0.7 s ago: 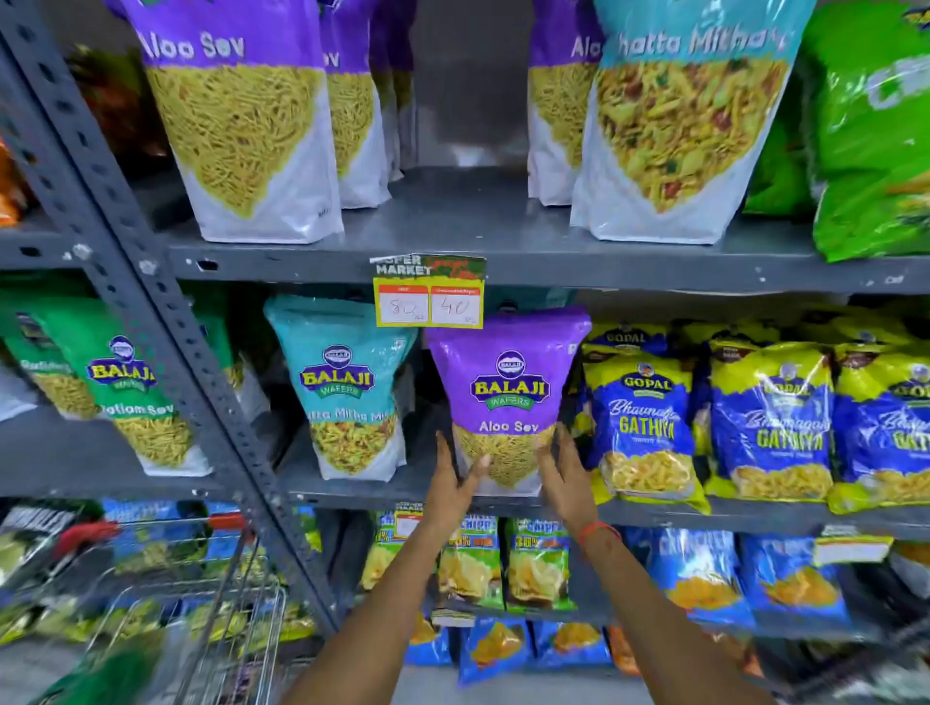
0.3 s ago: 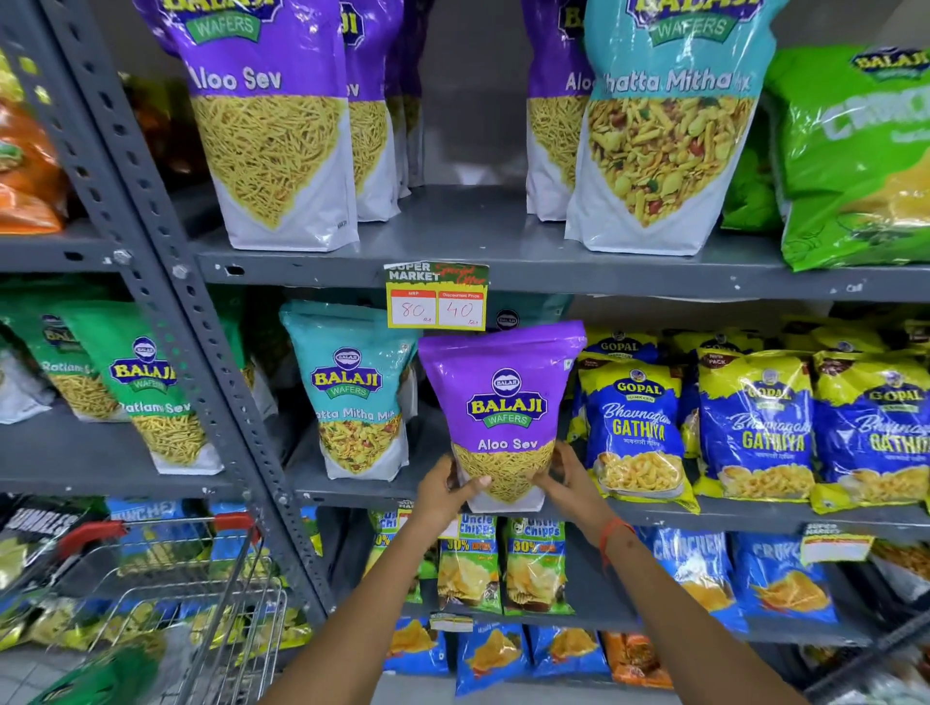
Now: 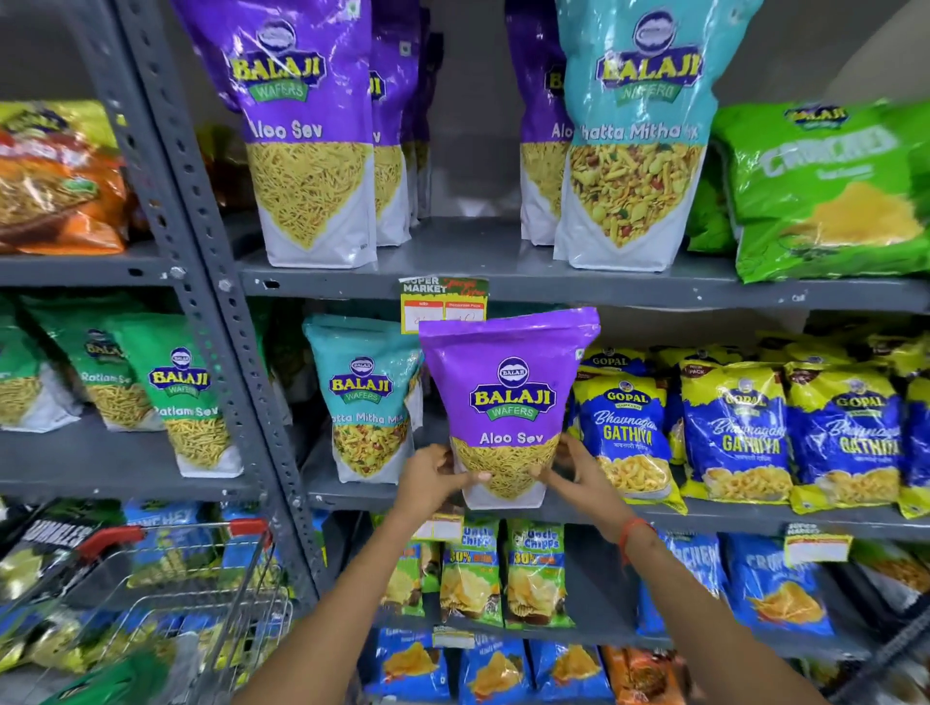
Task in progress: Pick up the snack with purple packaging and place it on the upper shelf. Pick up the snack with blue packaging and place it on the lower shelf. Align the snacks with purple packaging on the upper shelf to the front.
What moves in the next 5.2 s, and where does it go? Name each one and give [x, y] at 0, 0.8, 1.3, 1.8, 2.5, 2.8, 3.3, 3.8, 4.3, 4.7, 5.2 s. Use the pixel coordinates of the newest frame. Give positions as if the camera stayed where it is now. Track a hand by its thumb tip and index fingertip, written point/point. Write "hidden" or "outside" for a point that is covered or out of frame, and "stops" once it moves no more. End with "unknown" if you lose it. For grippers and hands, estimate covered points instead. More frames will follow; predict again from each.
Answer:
purple Aloo Sev snack bag: [507, 408] [513, 157] [489, 137] stops
blue Khatta Mitha snack bag: [639, 124] [639, 124] [639, 124] [639, 124] [662, 136] [683, 135] [631, 234] [521, 391] [507, 417] [509, 415] [511, 407]
left hand: [493, 478]/[461, 474] [483, 243]/[439, 265] [468, 204]/[420, 209] [574, 208]/[543, 154] [621, 194]/[601, 176] [637, 202]/[613, 177] [577, 319]/[551, 268] [501, 450]/[475, 411] [490, 467]/[468, 438] [491, 464]/[469, 435] [478, 371]/[447, 329]
right hand: [529, 468]/[542, 438] [562, 232]/[567, 218] [508, 191]/[524, 201] [622, 185]/[637, 148] [657, 199]/[697, 194] [685, 209]/[740, 194] [632, 334]/[660, 305] [532, 455]/[558, 422] [520, 468]/[538, 445] [523, 468]/[541, 443] [540, 369]/[541, 359]

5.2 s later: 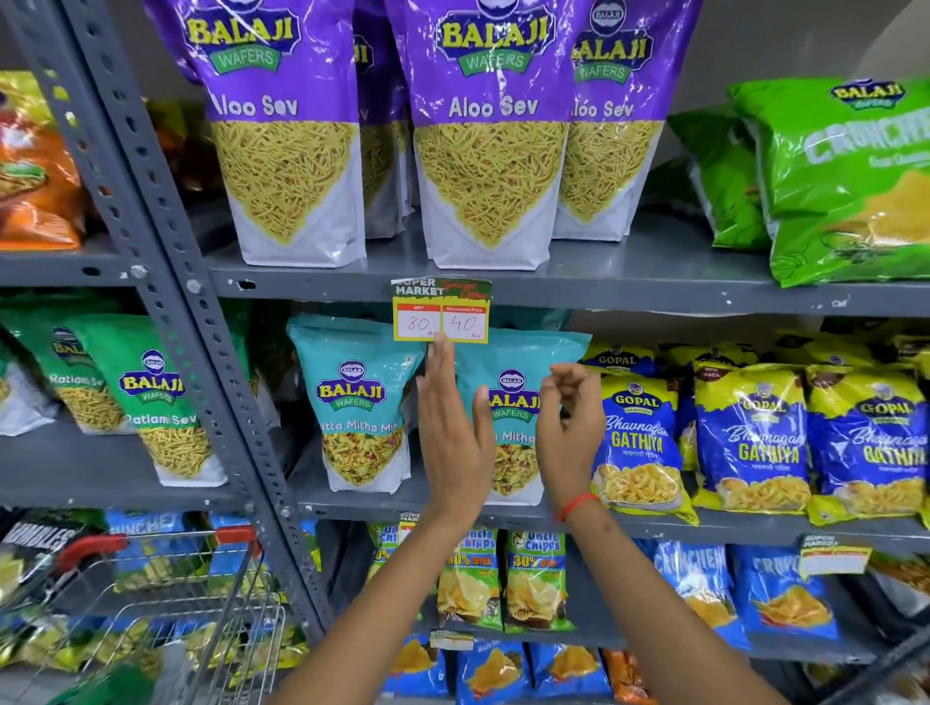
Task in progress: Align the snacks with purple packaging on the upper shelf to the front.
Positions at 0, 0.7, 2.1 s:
purple Aloo Sev snack bag: [491, 110] [492, 112] [622, 114]
left hand: [480, 385]/[445, 339] [492, 163]/[452, 160] [610, 225]/[570, 186]
right hand: [549, 382]/[550, 371] [526, 175]/[543, 161] [664, 169]/[653, 173]

